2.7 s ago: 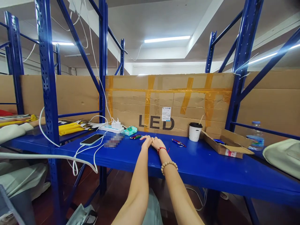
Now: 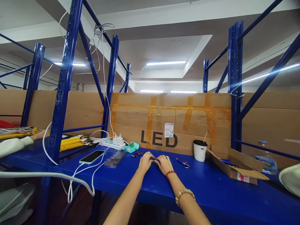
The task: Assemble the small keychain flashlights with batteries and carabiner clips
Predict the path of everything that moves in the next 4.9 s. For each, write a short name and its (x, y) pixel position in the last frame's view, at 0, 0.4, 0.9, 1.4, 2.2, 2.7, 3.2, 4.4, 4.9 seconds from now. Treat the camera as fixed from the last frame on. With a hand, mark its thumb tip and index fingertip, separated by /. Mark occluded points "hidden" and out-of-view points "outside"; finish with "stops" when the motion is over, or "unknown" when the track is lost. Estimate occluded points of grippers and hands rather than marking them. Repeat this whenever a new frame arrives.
green keychain flashlight: (153, 159) (153, 159) (153, 157) (155, 160) (157, 160) (156, 163) (155, 164) stops
left hand: (152, 160)/(155, 159) (152, 160)/(155, 158) (153, 160)/(155, 154) (147, 149)/(154, 152) (148, 150)/(156, 154) (148, 153)/(156, 157) (149, 155)/(155, 159) stops
right hand: (155, 160)/(155, 161) (155, 159)/(154, 161) (155, 157)/(154, 162) (154, 159)/(154, 165) (154, 159)/(154, 163) (153, 161)/(152, 165) (152, 163)/(153, 167) stops

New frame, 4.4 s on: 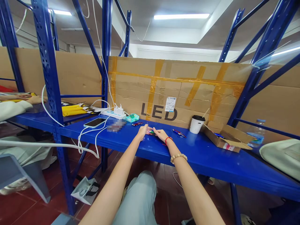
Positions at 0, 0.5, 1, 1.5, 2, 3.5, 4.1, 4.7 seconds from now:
green keychain flashlight: (152, 132) (152, 132) (154, 132) (157, 130) (168, 130) hidden (175, 134) (175, 134)
red keychain flashlight: (138, 124) (138, 124) (138, 124) (138, 124) (138, 124) hidden (147, 129) (156, 130)
left hand: (147, 125)/(153, 129) (148, 125)/(153, 129) (148, 125)/(153, 130) (142, 126)/(145, 126) (136, 127)/(134, 123) (144, 130)/(142, 128) (141, 130)/(146, 130) (156, 129)/(156, 128)
right hand: (152, 128)/(151, 135) (151, 129)/(151, 135) (150, 131)/(150, 135) (159, 131)/(157, 130) (167, 132)/(169, 130) (163, 131)/(164, 129) (150, 133)/(148, 127) (156, 130)/(156, 132)

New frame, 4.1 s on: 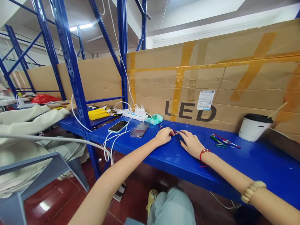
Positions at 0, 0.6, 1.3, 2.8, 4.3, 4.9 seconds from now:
red keychain flashlight: (175, 133) (188, 134) (193, 132) (191, 136) (191, 134) (191, 134)
left hand: (169, 136)/(175, 136) (189, 134)/(189, 133) (189, 127)/(189, 129) (188, 126)/(190, 132) (190, 128)/(192, 133) (191, 128)/(192, 133)
right hand: (181, 140)/(177, 132) (189, 135)/(189, 138) (189, 132)/(186, 132) (186, 137)/(184, 138) (190, 132)/(188, 138) (189, 133)/(186, 138)

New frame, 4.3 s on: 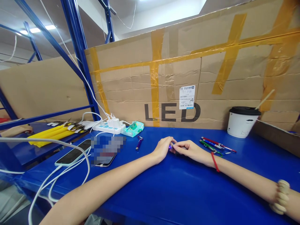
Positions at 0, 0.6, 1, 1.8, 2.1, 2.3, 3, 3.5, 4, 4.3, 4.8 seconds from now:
red keychain flashlight: (175, 148) (176, 147) (177, 147) (173, 147) (172, 147) (172, 145) (179, 143) (181, 145) hidden hidden hidden
left hand: (173, 139)/(177, 145) (174, 139)/(177, 146) (173, 138)/(176, 144) (166, 133)/(174, 142) (166, 133)/(173, 142) (164, 133)/(171, 139) (163, 132)/(170, 138) (167, 140)/(171, 139) (173, 148)/(174, 147) (156, 140)/(158, 139) (152, 141)/(151, 140)
right hand: (173, 147)/(173, 155) (173, 148)/(170, 154) (173, 148)/(168, 150) (171, 147)/(167, 150) (172, 146)/(168, 151) (173, 144)/(169, 150) (179, 139)/(175, 149) (178, 145)/(175, 145) (193, 142)/(188, 138) (199, 141)/(195, 144) (203, 144)/(201, 147)

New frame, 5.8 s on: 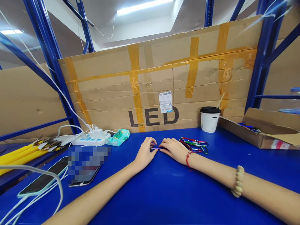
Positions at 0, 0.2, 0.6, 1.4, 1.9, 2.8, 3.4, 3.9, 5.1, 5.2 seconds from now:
purple-blue keychain flashlight: (156, 148) (156, 148) (157, 148) (158, 147) (161, 146) (159, 148) (159, 143) (159, 143) (162, 144) (162, 146)
left hand: (156, 149)/(157, 145) (155, 149)/(156, 144) (158, 148)/(156, 148) (159, 147)/(158, 148) (159, 146)/(158, 148) (159, 149)/(156, 150) (153, 140)/(156, 140) (153, 140)/(156, 141) (151, 142)/(152, 144) (151, 143)/(152, 144)
right hand: (160, 149)/(159, 148) (161, 148)/(161, 148) (162, 147)/(160, 147) (161, 148)/(161, 147) (161, 148)/(160, 150) (160, 146)/(159, 152) (160, 144)/(156, 143) (161, 144)/(155, 144) (159, 146)/(156, 147) (158, 147)/(156, 149)

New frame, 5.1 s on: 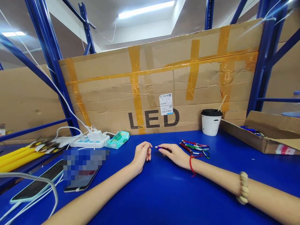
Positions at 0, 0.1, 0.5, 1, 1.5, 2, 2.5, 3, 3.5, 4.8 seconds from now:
purple-blue keychain flashlight: (162, 148) (162, 150) (162, 156) (162, 155) (163, 149) stops
left hand: (151, 145)/(152, 147) (151, 146)/(152, 148) (150, 147)/(152, 147) (150, 147)/(152, 147) (150, 141)/(156, 142) (152, 143)/(155, 146) stops
right hand: (159, 149)/(156, 151) (158, 151)/(156, 153) (157, 156)/(154, 157) (157, 158)/(154, 156) (159, 149)/(154, 149) (157, 153)/(155, 155) (158, 152)/(154, 153) (158, 154)/(155, 155) (158, 152)/(156, 157) (159, 153)/(153, 150)

